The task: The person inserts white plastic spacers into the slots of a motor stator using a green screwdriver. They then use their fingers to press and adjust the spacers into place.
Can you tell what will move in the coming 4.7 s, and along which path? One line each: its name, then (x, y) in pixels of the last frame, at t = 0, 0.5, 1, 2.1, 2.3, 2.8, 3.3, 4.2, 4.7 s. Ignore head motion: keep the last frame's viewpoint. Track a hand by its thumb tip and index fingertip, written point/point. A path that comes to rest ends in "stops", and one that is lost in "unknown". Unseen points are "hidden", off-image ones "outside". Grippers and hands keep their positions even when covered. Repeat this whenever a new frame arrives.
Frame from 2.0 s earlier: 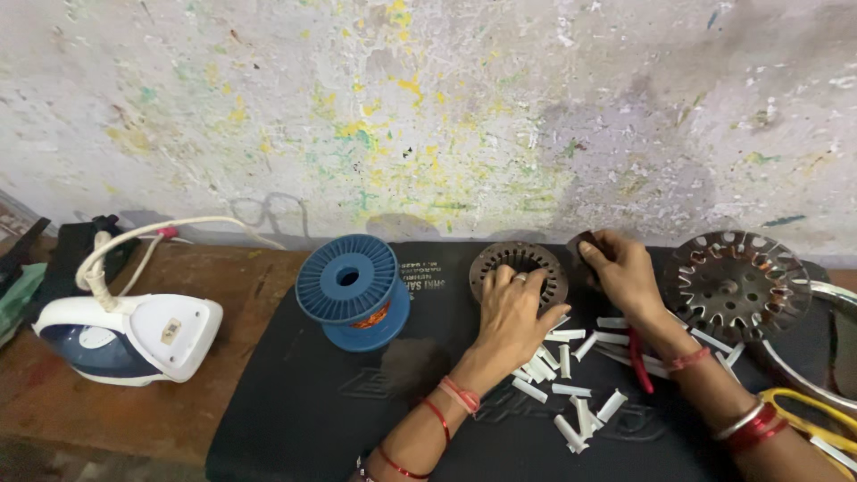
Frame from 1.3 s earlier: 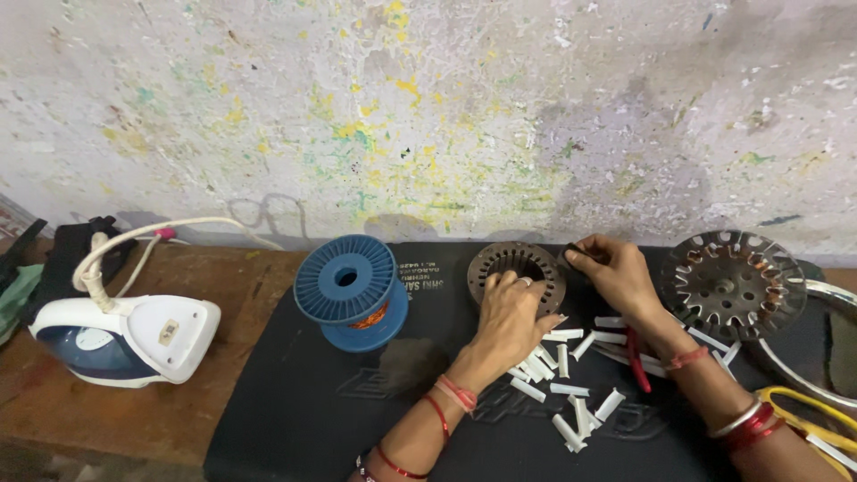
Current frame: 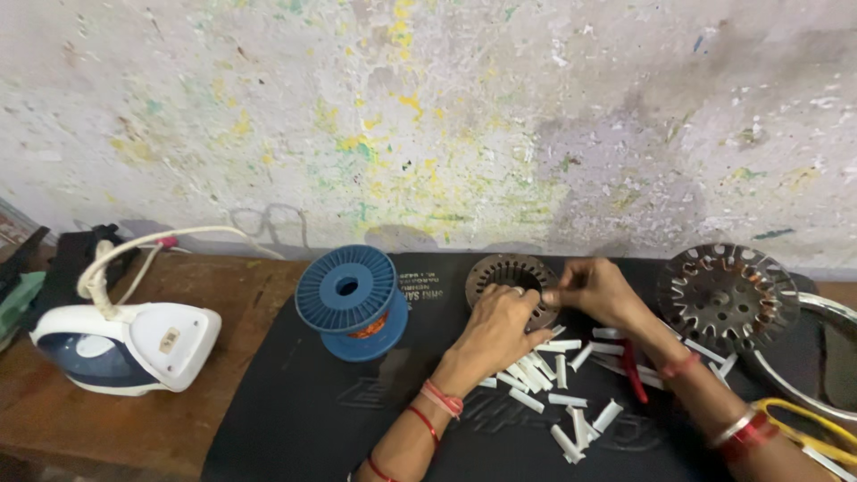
green-handled screwdriver: hidden hidden hidden hidden hidden (380, 372) (378, 376) (504, 325) (583, 253)
left hand: (549, 336)/(534, 305) (551, 335)/(531, 306) (547, 335)/(529, 307) (555, 330)/(528, 302) (528, 299)/(523, 298) (517, 301)/(520, 286) (445, 335)/(453, 326) (439, 259)/(448, 261) (504, 274)/(507, 271)
right hand: (544, 294)/(563, 293) (550, 285)/(571, 284) (546, 308)/(565, 304) (551, 302)/(574, 295) (551, 279)/(576, 278) (554, 280)/(577, 284) (569, 281)/(587, 283) (518, 329)/(503, 301) (591, 245)/(618, 210)

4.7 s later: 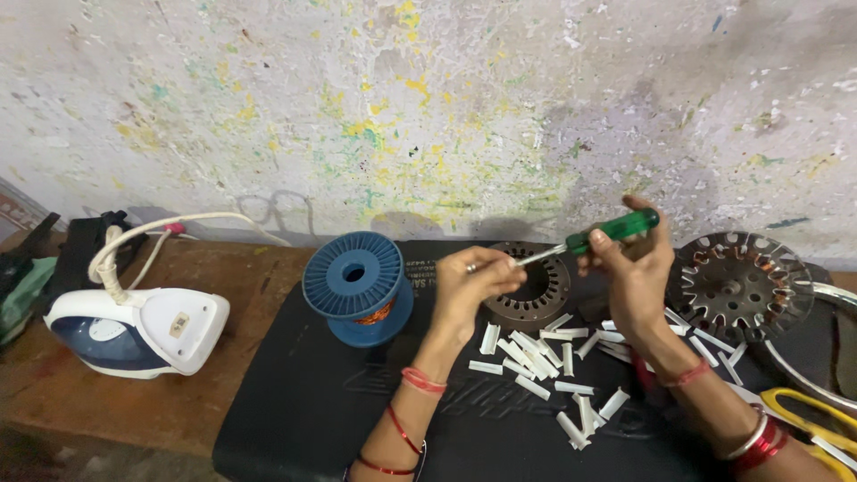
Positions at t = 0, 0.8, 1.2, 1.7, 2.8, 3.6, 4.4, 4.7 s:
green-handled screwdriver: (589, 240) (568, 255) (567, 249) (627, 221) (628, 221) (626, 220) (599, 234) (591, 237)
left hand: (507, 261)/(510, 258) (534, 280)/(546, 303) (539, 280)/(554, 299) (520, 267)/(530, 261) (533, 287)/(545, 278) (531, 291)/(547, 281) (512, 293)/(529, 270) (523, 297)/(539, 276)
right hand: (597, 232)/(625, 197) (566, 249)/(588, 210) (565, 251)/(563, 234) (624, 215)/(634, 196) (619, 216)/(629, 198) (618, 217)/(630, 199) (592, 234)/(595, 217) (584, 237)/(587, 218)

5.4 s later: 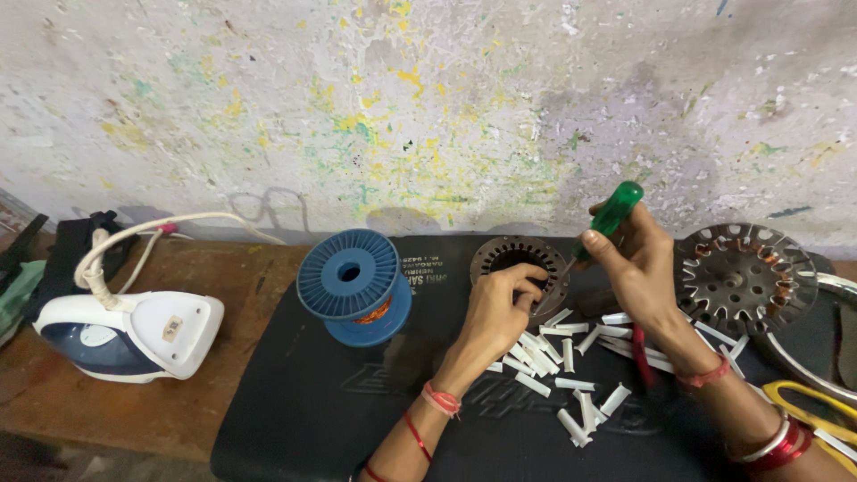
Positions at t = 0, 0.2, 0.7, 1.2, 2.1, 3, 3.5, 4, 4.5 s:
green-handled screwdriver: (596, 233) (589, 235) (550, 245) (546, 243) (545, 202) (531, 209) (529, 211) stops
left hand: (530, 294)/(544, 275) (549, 295)/(550, 274) (547, 299)/(535, 293) (552, 297)/(526, 292) (484, 242)/(491, 244) (458, 259)/(469, 238) (453, 264)/(471, 238) (455, 266)/(473, 238) (459, 255)/(481, 243)
right hand: (586, 232)/(593, 210) (572, 245)/(584, 217) (540, 228)/(537, 195) (533, 241)/(529, 198) (542, 193)/(557, 151) (529, 200)/(546, 171) (527, 203)/(544, 172) (530, 201)/(547, 171) (523, 205)/(537, 164)

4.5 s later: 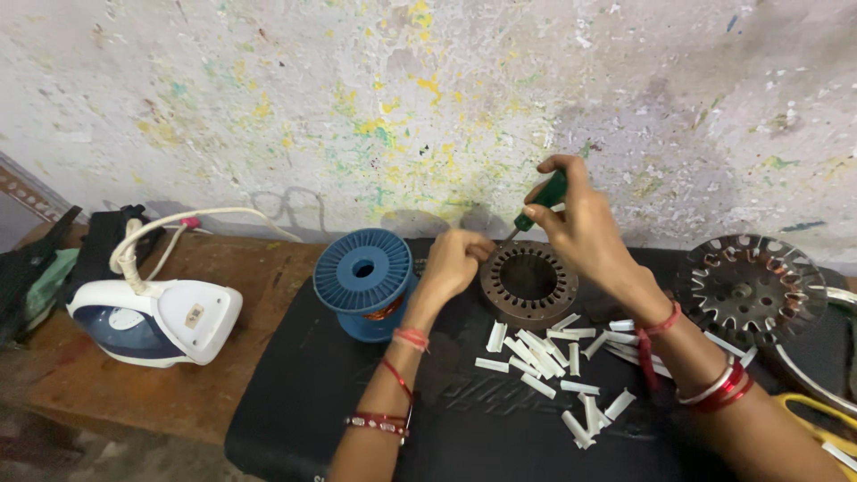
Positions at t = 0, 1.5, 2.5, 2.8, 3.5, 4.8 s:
green-handled screwdriver: (532, 212) (520, 195) (549, 186) (549, 188) (544, 186) (527, 193)
left hand: (468, 256)/(490, 245) (501, 247)/(497, 234) (486, 255)/(494, 233) (487, 255)/(495, 234) (487, 253)/(496, 235) (519, 235)/(511, 227)
right hand: (531, 208)/(547, 168) (511, 190)/(527, 156) (542, 173)/(565, 142) (542, 172)/(567, 143) (540, 157)/(555, 152) (515, 190)/(521, 151)

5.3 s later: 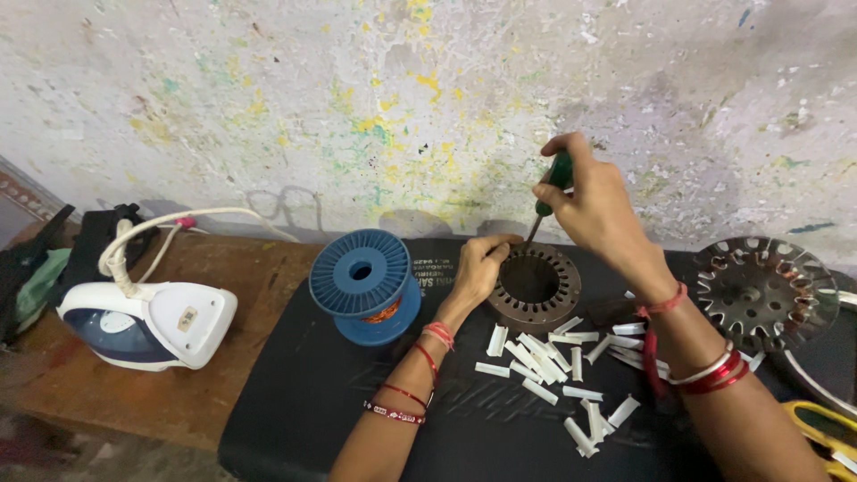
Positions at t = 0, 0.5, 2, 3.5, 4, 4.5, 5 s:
green-handled screwdriver: (548, 198) (535, 210) (535, 207) (543, 207) (545, 207) (541, 205) (575, 231)
left hand: (506, 245)/(518, 240) (505, 249)/(518, 240) (506, 251)/(520, 240) (507, 251)/(519, 240) (508, 252)/(520, 241) (510, 247)/(519, 240) (489, 219)/(480, 202)
right hand: (541, 188)/(552, 153) (527, 210)/(530, 180) (519, 207)/(530, 177) (530, 205)/(544, 178) (530, 207)/(542, 182) (524, 203)/(537, 178) (604, 230)/(616, 228)

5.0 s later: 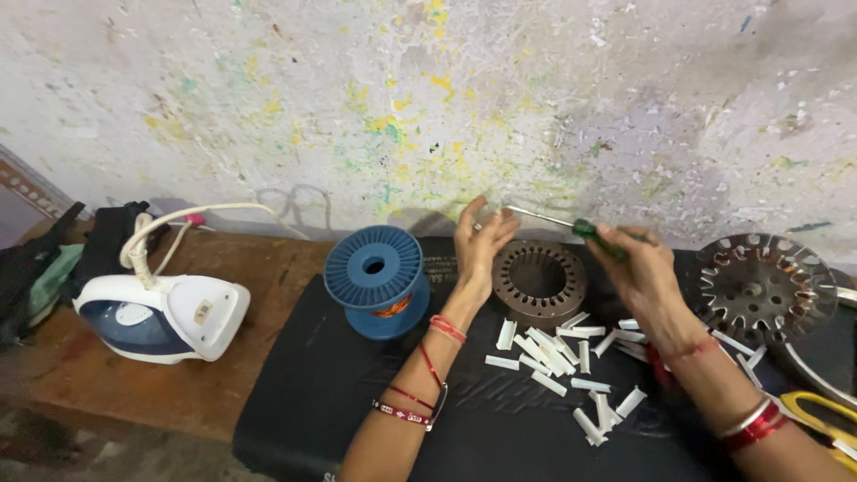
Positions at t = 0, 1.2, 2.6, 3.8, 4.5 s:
green-handled screwdriver: (578, 228) (568, 249) (553, 269) (567, 271) (584, 251)
left hand: (494, 216)/(485, 200) (505, 209)/(524, 207) (469, 209)/(490, 208) (535, 270)/(541, 250) (511, 256)/(517, 253)
right hand: (607, 226)/(619, 225) (583, 250)/(564, 252) (563, 276)/(549, 276) (584, 269)/(585, 252) (619, 247)/(621, 237)

